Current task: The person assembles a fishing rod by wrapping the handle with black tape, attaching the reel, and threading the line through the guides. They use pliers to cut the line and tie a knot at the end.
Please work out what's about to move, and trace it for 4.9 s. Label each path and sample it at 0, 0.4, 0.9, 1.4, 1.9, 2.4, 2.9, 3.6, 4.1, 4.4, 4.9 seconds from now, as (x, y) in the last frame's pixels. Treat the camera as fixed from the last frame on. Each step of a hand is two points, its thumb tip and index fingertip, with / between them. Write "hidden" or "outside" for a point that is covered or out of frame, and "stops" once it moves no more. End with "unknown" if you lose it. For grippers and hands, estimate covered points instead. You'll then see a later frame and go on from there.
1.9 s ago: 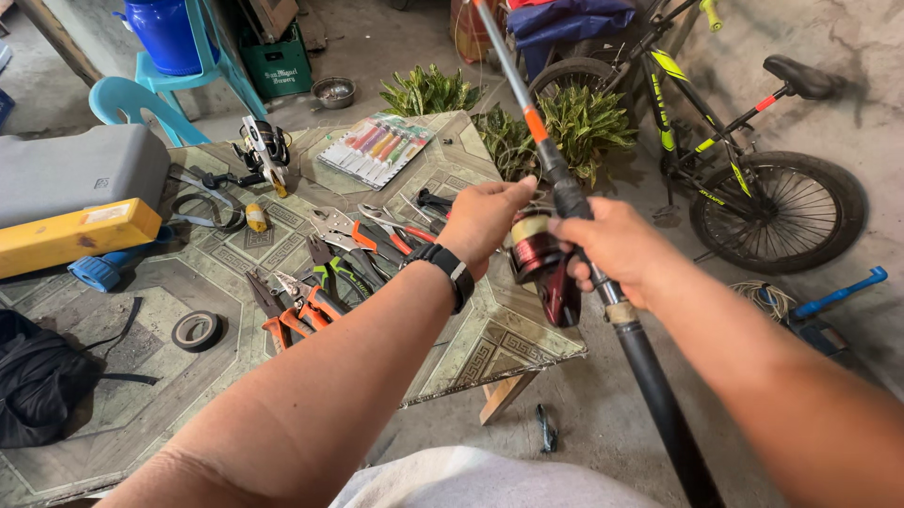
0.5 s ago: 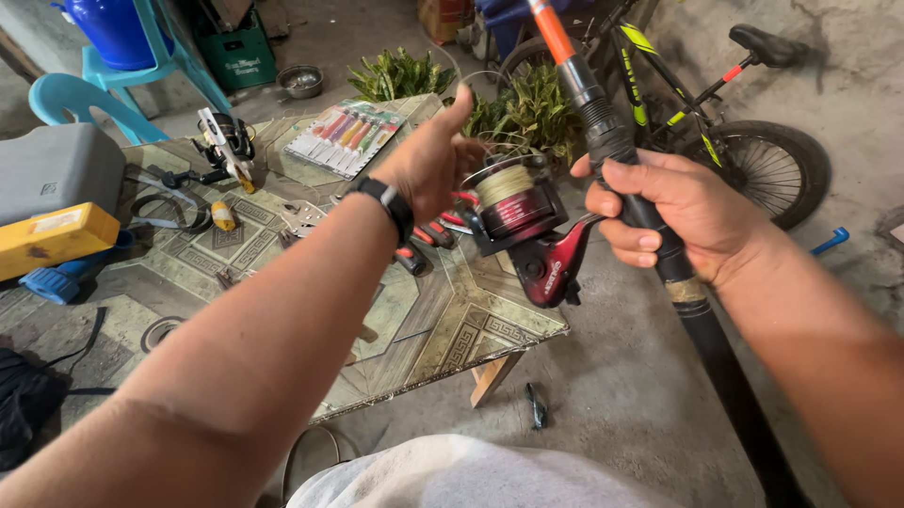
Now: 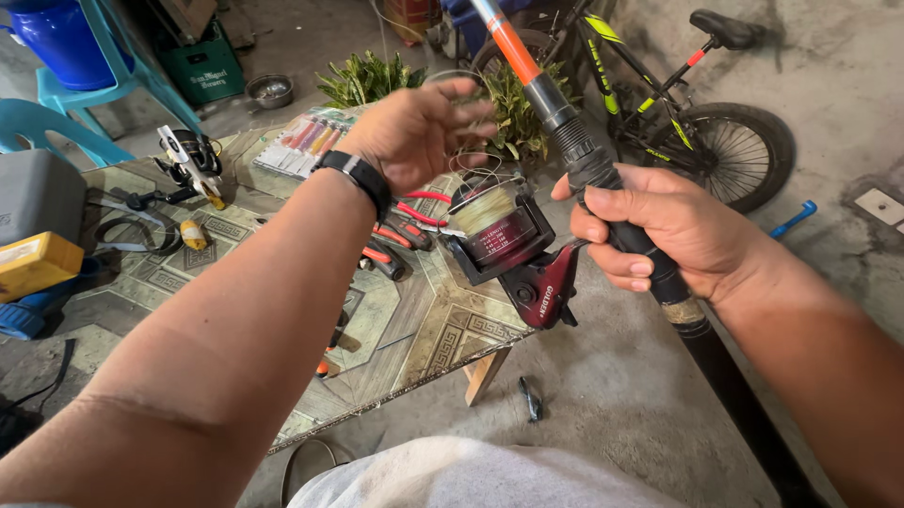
fishing rod with red reel: (588, 164) (604, 178) (615, 170) (613, 148) (609, 148) (612, 141) (598, 125) (582, 133) (602, 166) (618, 178) (621, 168)
thin pale fishing line: (463, 141) (458, 154) (474, 197) (484, 155) (479, 166) (479, 159) (478, 122) (469, 129) (471, 151) (466, 152) (468, 194)
left hand: (453, 114)/(459, 89) (399, 98)/(408, 78) (411, 188)/(412, 190) (465, 170)/(471, 208) (452, 200)/(459, 218) (454, 198)/(476, 232) (481, 193)/(520, 222) (442, 176)/(449, 191) (443, 100)/(465, 128) (395, 68)/(411, 83) (187, 81)/(219, 108)
right hand: (598, 192)/(566, 197) (613, 207)/(580, 210) (627, 196)/(593, 202) (623, 172)/(588, 179) (620, 173)/(583, 178) (624, 162)/(589, 170) (597, 142)/(573, 153) (579, 158)/(559, 166) (612, 194)/(575, 198) (629, 204)/(591, 207) (623, 194)/(597, 201)

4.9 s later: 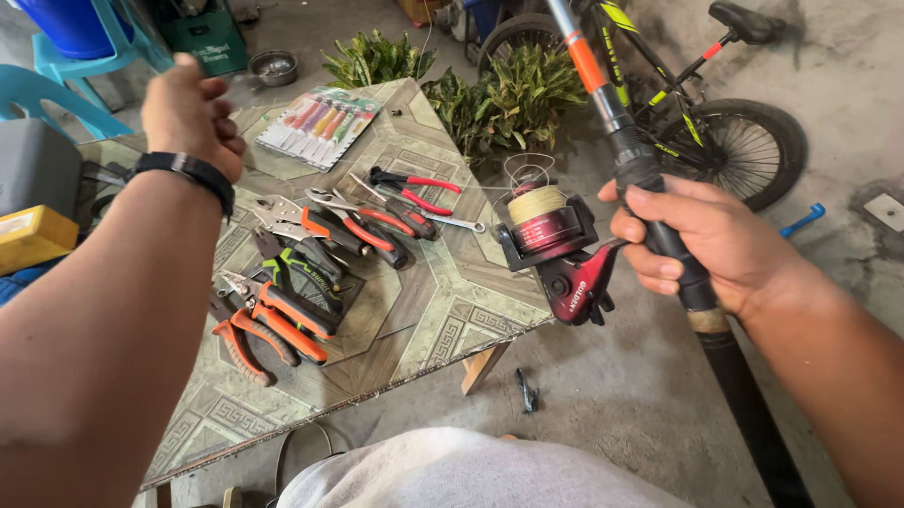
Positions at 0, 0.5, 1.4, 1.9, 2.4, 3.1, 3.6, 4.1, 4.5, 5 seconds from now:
fishing rod with red reel: (637, 167) (562, 159) (606, 197) (610, 224) (671, 210) (660, 233) (692, 244) (697, 277) (762, 268) (758, 259)
thin pale fishing line: (473, 186) (457, 156) (478, 174) (480, 187) (524, 199) (528, 212) (559, 224) (535, 239) (607, 249) (590, 242)
left hand: (186, 56)/(219, 86) (426, 155)/(431, 130) (458, 241)/(480, 155) (461, 118)/(460, 144) (229, 116)/(214, 110) (525, 261)/(487, 203) (490, 232)/(497, 241) (408, 106)/(402, 109) (339, 160)/(337, 155) (359, 139)/(355, 141)
right hand: (638, 194)/(609, 200) (554, 193)/(539, 184) (599, 240)/(579, 223) (605, 262)/(587, 244) (671, 248)/(640, 229) (652, 274)/(630, 254) (675, 287)/(655, 265) (689, 324)/(665, 295) (747, 314)/(724, 292) (749, 301)/(724, 281)

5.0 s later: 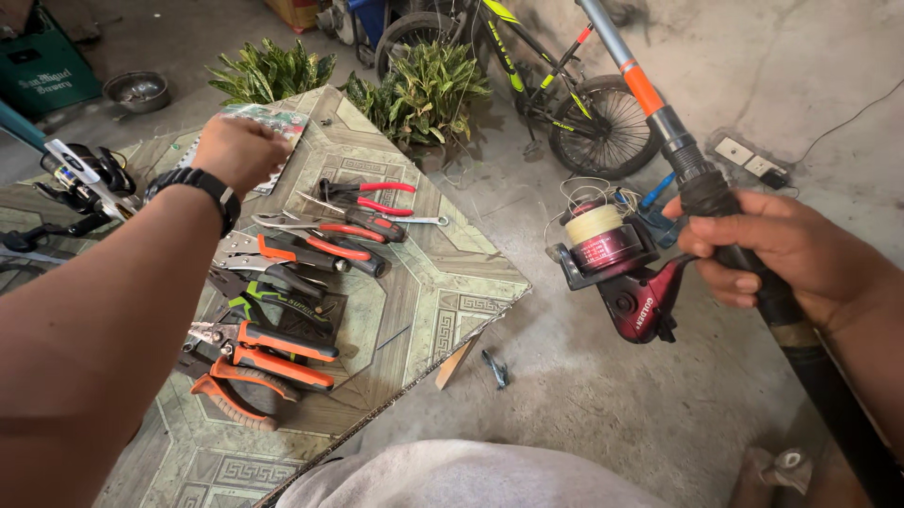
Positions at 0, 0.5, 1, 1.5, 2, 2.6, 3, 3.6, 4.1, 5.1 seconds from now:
fishing rod with red reel: (703, 195) (719, 194) (720, 196) (749, 221) (728, 229) (697, 252) (698, 283) (691, 241) (583, 199) (505, 205)
thin pale fishing line: (544, 209) (552, 219) (522, 221) (530, 218) (512, 191) (525, 262) (562, 298) (536, 147) (501, 184) (468, 219)
left hand: (293, 148)/(288, 151) (413, 197)/(401, 172) (539, 254)/(539, 271) (553, 244)/(551, 267) (589, 302)/(585, 226) (547, 38)/(561, 85) (613, 113)/(624, 142) (647, 204)/(658, 220) (440, 94)/(470, 90) outside/(206, 15)
right hand: (705, 231)/(678, 219) (719, 228)/(690, 221) (717, 235)/(688, 222) (733, 263)/(704, 243) (715, 268)/(688, 249) (697, 312)/(685, 282) (723, 303)/(722, 286) (584, 124)/(588, 149) (580, 211)/(594, 219) (607, 279)/(615, 281)

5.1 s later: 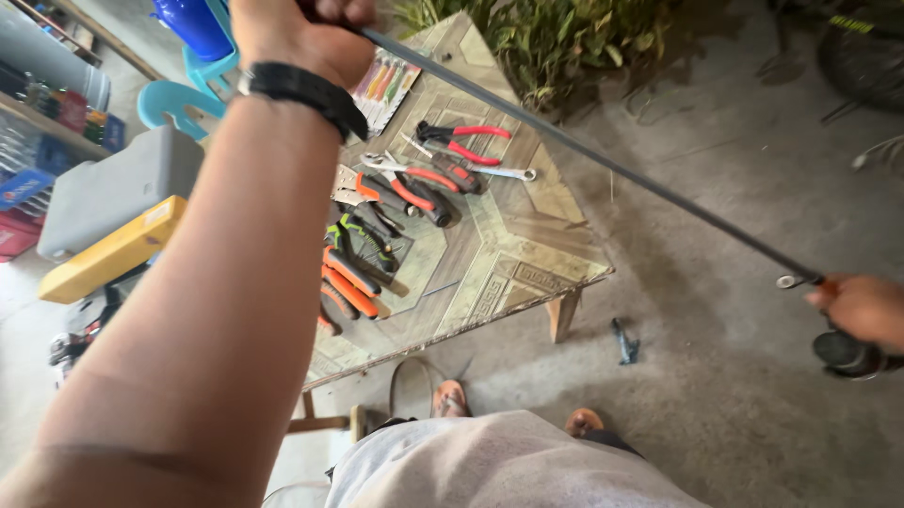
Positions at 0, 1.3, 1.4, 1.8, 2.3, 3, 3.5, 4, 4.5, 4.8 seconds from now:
fishing rod with red reel: (621, 172) (513, 201) (500, 185) (436, 177) (388, 204) (558, 128) (528, 169) (511, 155) (501, 159) (502, 153)
thin pale fishing line: (613, 183) hidden hidden hidden (597, 68) (570, 56) (539, 43) outside (558, 103) (583, 110)
left hand: outside (356, 34)/(379, 42) (377, 27)/(387, 38) (411, 82)/(428, 102) (374, 116)/(380, 137) outside (413, 4)/(427, 28) outside/(414, 22) outside (393, 2)/outside
right hand: (800, 291)/(815, 296) (530, 179)/(529, 194) (530, 174)/(538, 186) (381, 16)/(362, 60) outside outside (583, 8)/(575, 15) outside (541, 87)/(536, 84) (604, 174)/(602, 170)

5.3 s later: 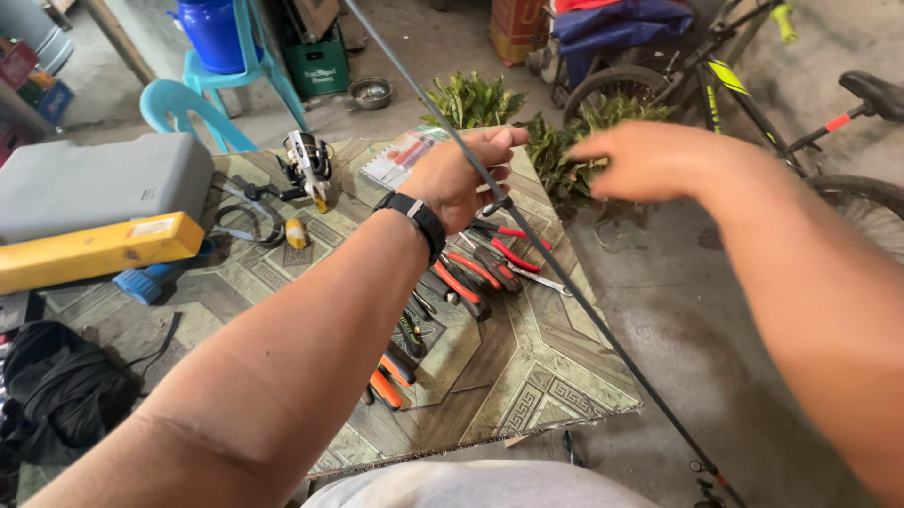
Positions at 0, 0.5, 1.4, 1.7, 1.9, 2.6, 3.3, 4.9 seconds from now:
fishing rod with red reel: (545, 254) (540, 258) (556, 264) (556, 264) (557, 265) (559, 259) (562, 254) (509, 188)
thin pale fishing line: hidden hidden (500, 225) (502, 225) (503, 227) (508, 218) (507, 209) (360, 9)
left hand: (508, 134)/(523, 135) (501, 134)/(513, 133) (465, 208)/(477, 199) (467, 217)/(480, 202) (469, 216)/(479, 204) (481, 213)/(488, 199) (487, 198)/(493, 193) outside
right hand: (585, 182)/(562, 149) (519, 189)/(515, 194) (517, 228)/(511, 234) (524, 234)/(518, 236) (524, 233)/(517, 236) (536, 231)/(527, 236) (517, 215)/(510, 222) unknown

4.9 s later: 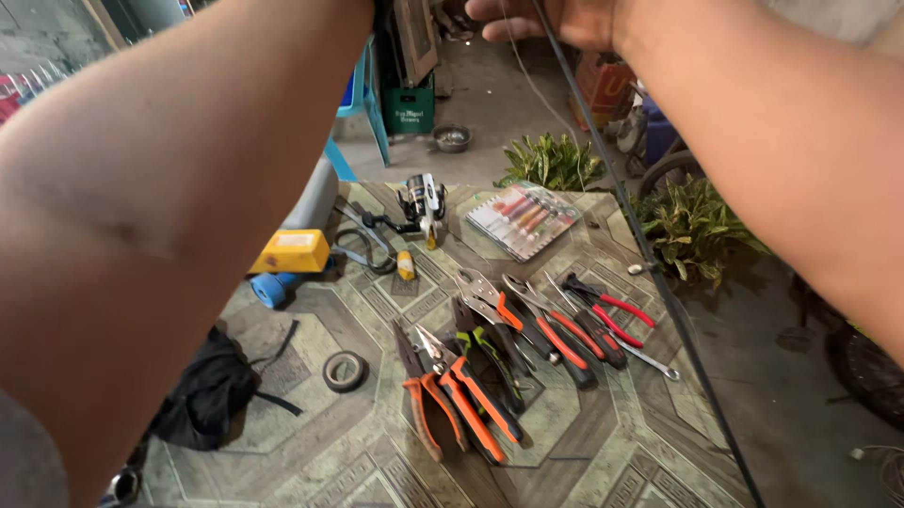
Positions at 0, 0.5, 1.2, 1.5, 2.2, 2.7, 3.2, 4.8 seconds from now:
fishing rod with red reel: (653, 265) (619, 248) (303, 64) (292, 75) (245, 76) (220, 65) (214, 70) (524, 295)
thin pale fishing line: (537, 87) (487, 78) (397, 148) (352, 131) (233, 83) (231, 85) (217, 82) hidden
left hand: outside outside (286, 48)/(298, 64) (276, 68)/(285, 81) (210, 68)/(220, 69) (214, 72)/(204, 55) (207, 73)/(177, 45) (125, 122)/(123, 129)

